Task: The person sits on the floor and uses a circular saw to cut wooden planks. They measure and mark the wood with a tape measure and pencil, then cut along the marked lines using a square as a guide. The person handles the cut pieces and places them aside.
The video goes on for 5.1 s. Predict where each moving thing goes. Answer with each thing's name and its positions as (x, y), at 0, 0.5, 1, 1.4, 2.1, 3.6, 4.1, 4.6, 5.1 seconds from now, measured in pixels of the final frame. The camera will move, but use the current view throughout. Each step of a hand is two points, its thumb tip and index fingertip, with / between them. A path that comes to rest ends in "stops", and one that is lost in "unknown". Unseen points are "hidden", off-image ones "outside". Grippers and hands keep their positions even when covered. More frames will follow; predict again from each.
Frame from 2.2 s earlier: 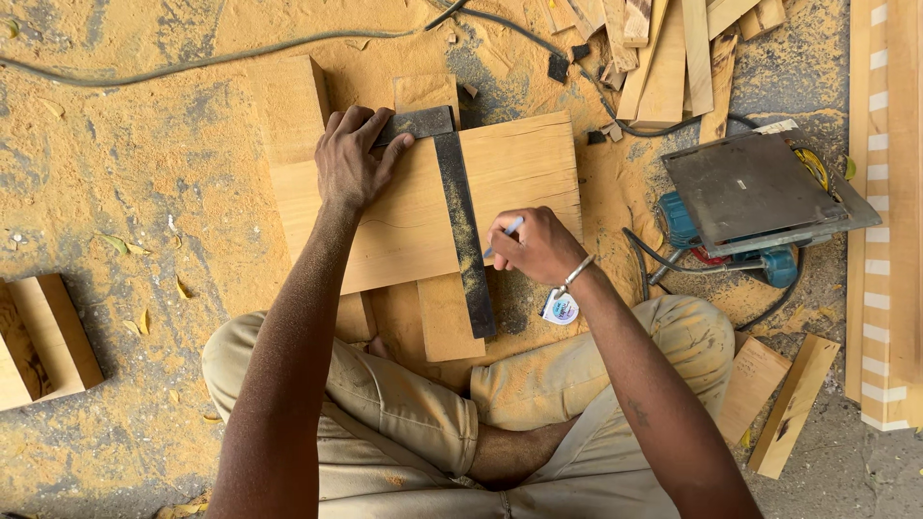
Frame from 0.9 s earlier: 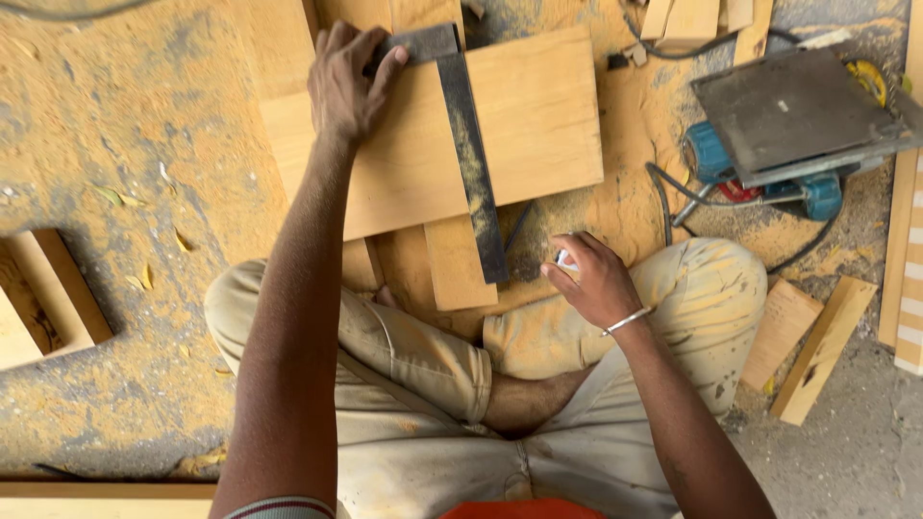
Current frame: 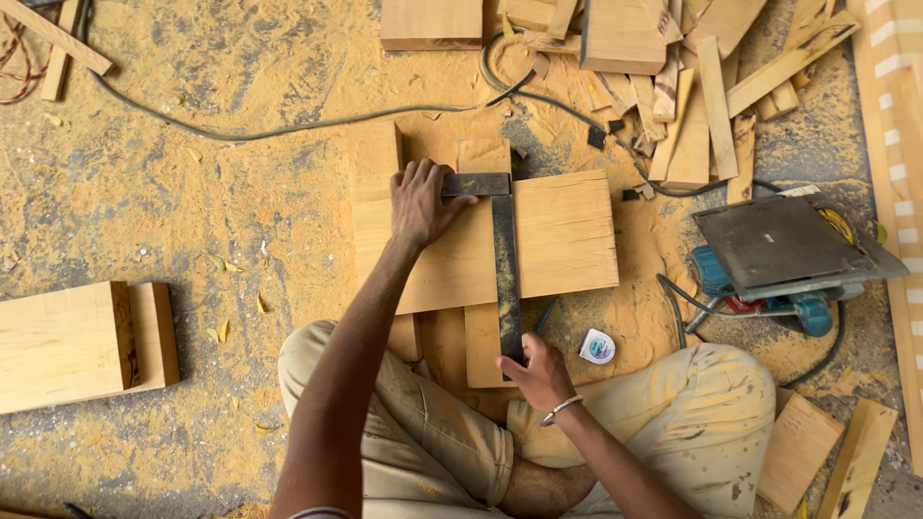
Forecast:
black metal try square: (505, 252) (393, 227) (505, 243) (502, 231) (506, 224) (509, 221) (501, 232) (500, 237) (504, 226)
left hand: (480, 201)/(447, 175) (358, 288)/(313, 286) (474, 330)/(515, 297) (457, 323)/(512, 293) (461, 314)/(515, 291) (481, 310)/(518, 288) (442, 304)/(498, 281) (434, 311)/(499, 286) (453, 304)/(512, 284)
right hand: (495, 358)/(527, 352) (581, 334)/(597, 319) (534, 329)/(521, 335) (515, 308)/(509, 319) (518, 303)/(512, 316) (527, 309)/(523, 314) (779, 338)/(768, 338) (601, 260)/(602, 268) (625, 265)/(633, 273)

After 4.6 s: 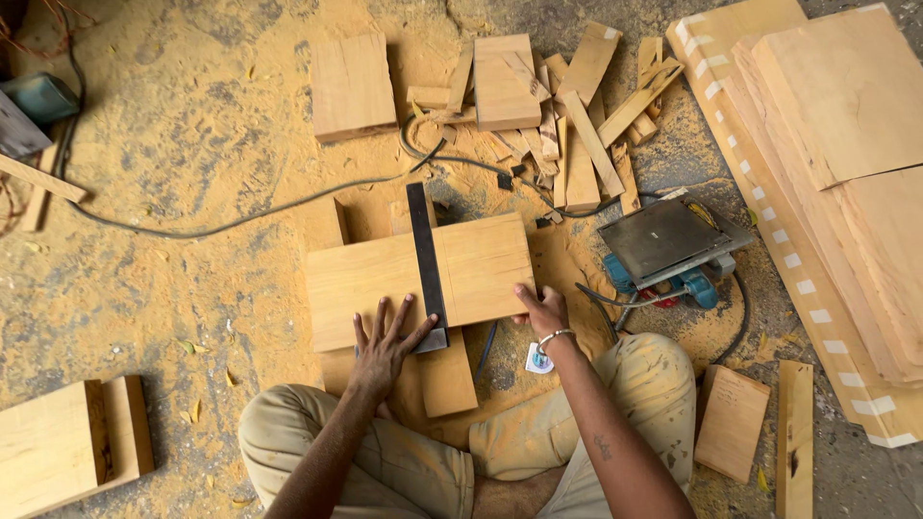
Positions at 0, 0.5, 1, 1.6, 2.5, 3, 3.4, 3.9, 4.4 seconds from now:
black metal try square: (427, 274) (428, 263) (435, 265) (438, 264) (442, 260) (439, 257) (438, 254) (440, 250) (443, 244)
teal circular saw: (665, 252) (665, 252) (665, 252) (675, 233) (467, 371) (439, 376) (432, 376) stops
left hand: (375, 351)/(431, 318) (392, 341)/(442, 314) (400, 340)/(443, 309) (415, 342)/(446, 309) (442, 335)/(457, 302) (444, 329)/(457, 292) (449, 328)/(460, 291) (451, 326)/(461, 287) (453, 325)/(465, 282)
right hand: (517, 281)/(523, 291) (534, 281)/(547, 290) (767, 309)/(699, 302) (740, 238)/(739, 237) (529, 372)/(538, 370) (517, 358)/(532, 373) (512, 352)/(523, 366) (511, 349)/(518, 350) (514, 344)/(521, 352)

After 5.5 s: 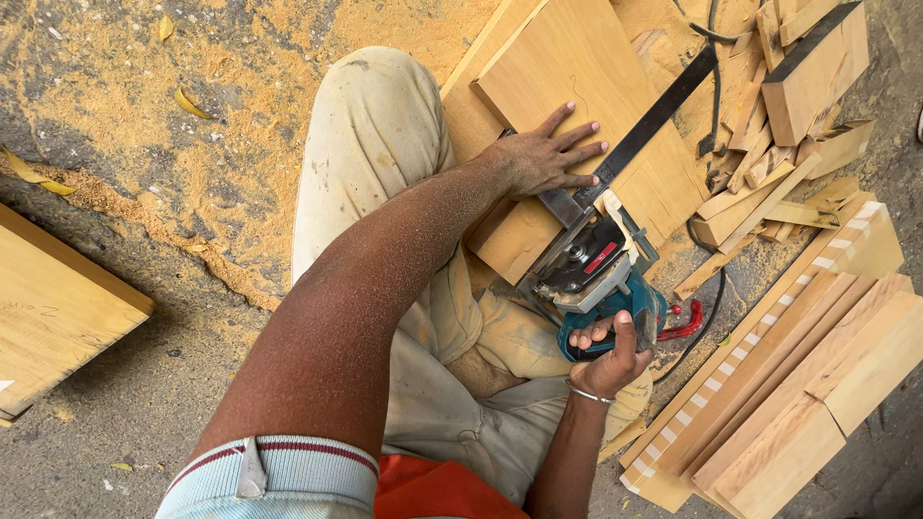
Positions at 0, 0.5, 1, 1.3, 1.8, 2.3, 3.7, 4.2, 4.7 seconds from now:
teal circular saw: (603, 274) (601, 272) (602, 271) (606, 266) (599, 282) (599, 272) (608, 261) (616, 256) (622, 245)
right hand: (625, 313)/(615, 324) (624, 312)/(613, 319) (627, 311)/(619, 316) (631, 306)/(620, 318) (622, 320)/(615, 326) (625, 312)/(615, 321) (634, 301)/(628, 307) (640, 294)/(629, 301) (652, 285)/(638, 297)

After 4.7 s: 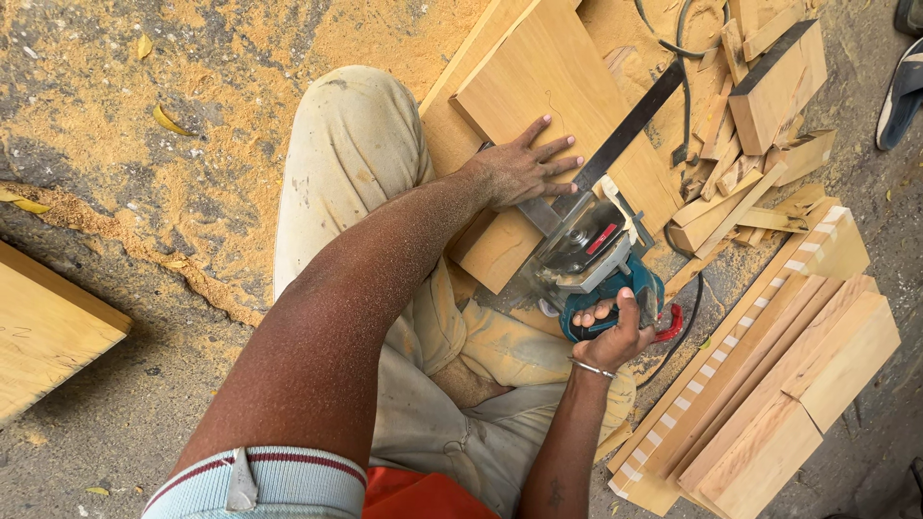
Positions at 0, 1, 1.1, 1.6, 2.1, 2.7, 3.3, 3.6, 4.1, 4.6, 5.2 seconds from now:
black metal try square: (610, 148) (608, 148) (608, 147) (606, 147) (607, 148) (608, 146) (608, 148) (606, 147) (601, 145) (595, 165) (561, 186)
teal circular saw: (600, 252) (609, 239) (610, 238) (619, 227) (625, 218) (634, 205) (641, 195) (645, 186) (650, 174) (682, 173) (615, 316)
left hand: (524, 198)/(574, 192) (514, 201)/(569, 195) (509, 203)/(565, 196) (514, 201)/(564, 197) (517, 203)/(567, 195) (522, 199)/(565, 195) (514, 203)/(562, 196) (514, 200)/(563, 196) (511, 202)/(559, 195) (505, 203)/(551, 203) (483, 210)/(539, 209)
right hand: (630, 290)/(617, 302) (639, 273)/(630, 280) (641, 269)/(633, 277) (651, 257)/(646, 265) (657, 246)/(651, 253) (671, 232)/(665, 246) (677, 224)/(675, 238) (683, 215)/(680, 230) (688, 202)/(683, 216) (725, 203)/(719, 208) (644, 376)/(629, 363)

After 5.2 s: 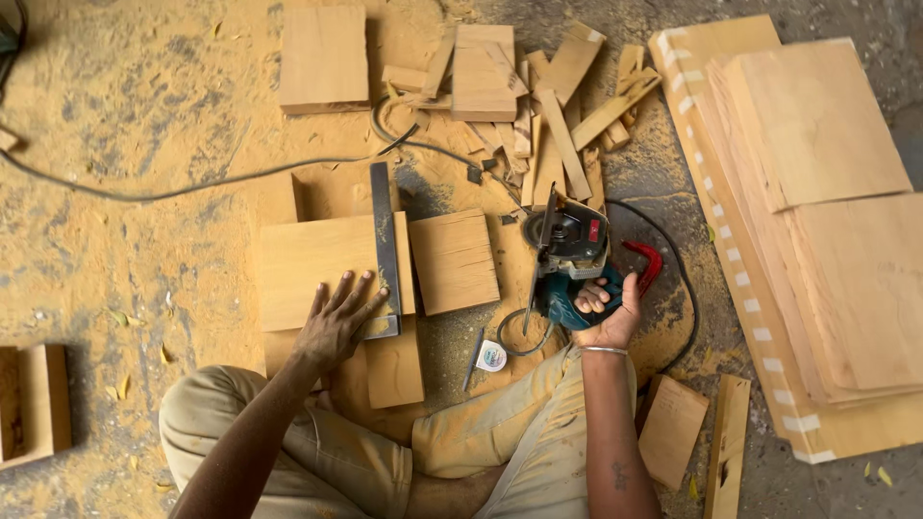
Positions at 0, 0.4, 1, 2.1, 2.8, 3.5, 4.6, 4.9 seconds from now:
teal circular saw: (573, 259) (585, 274) (594, 277) stops
square wooden offcut with cracks: (454, 261) (454, 261) (454, 261) (498, 201) (488, 217) (478, 207) (457, 232) (473, 186)
left hand: (364, 327)/(386, 289) (359, 329)/(387, 289) (355, 329)/(384, 287) (344, 329)/(376, 285) (335, 329)/(368, 286) (333, 326)/(367, 288) stops
right hand: (638, 276)/(608, 283) (630, 300)/(629, 298) (494, 302)/(515, 295) (491, 295)/(527, 213) (444, 288)/(490, 240) (450, 253)/(505, 203) (438, 285)/(486, 229) (476, 234)/(506, 196)

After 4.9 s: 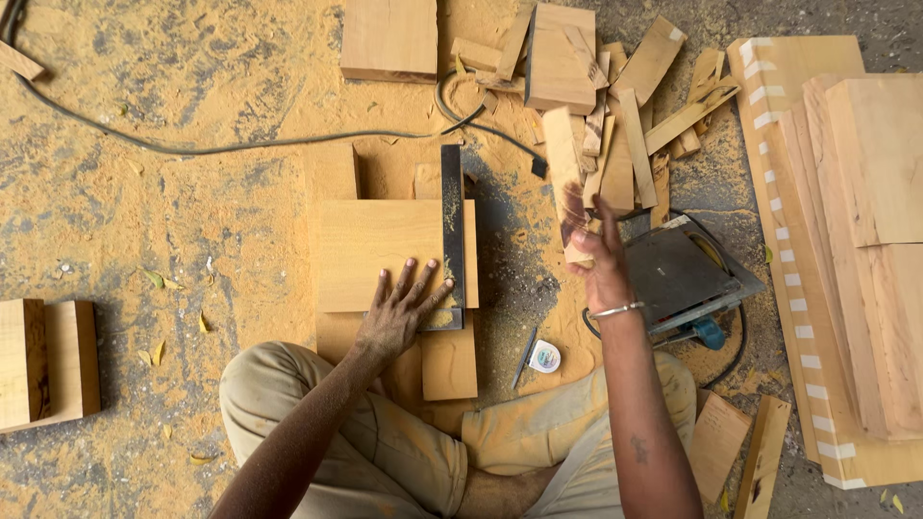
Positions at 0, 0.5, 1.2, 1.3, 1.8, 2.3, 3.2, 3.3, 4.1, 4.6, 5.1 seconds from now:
black metal try square: (453, 245) (459, 241) (456, 244) (458, 243) (454, 243) (460, 241) (453, 242) (453, 243) (592, 303) (573, 257) (554, 273)
square wooden offcut with cracks: (567, 185) (537, 236) (553, 227) (551, 233) (549, 219) (552, 248) (616, 85) (635, 100) stops
left hand: (409, 315)/(450, 281) (412, 313)/(455, 281) (405, 312)/(452, 280) (409, 314)/(451, 280) (405, 312)/(449, 279) (421, 311)/(455, 279) (417, 314)/(451, 277) (413, 316)/(451, 277) (557, 340)/(562, 325) (381, 281)/(324, 265) (373, 276)/(331, 272)
right hand: (572, 235)/(597, 193) (512, 287)/(545, 244) (611, 256)/(555, 252) (628, 264)/(550, 258) (547, 227)/(562, 220) (574, 275)/(547, 239) (587, 142)/(617, 139) (521, 216)/(522, 218) (588, 308)/(615, 287) (548, 274)/(557, 285) (476, 278)/(496, 297)

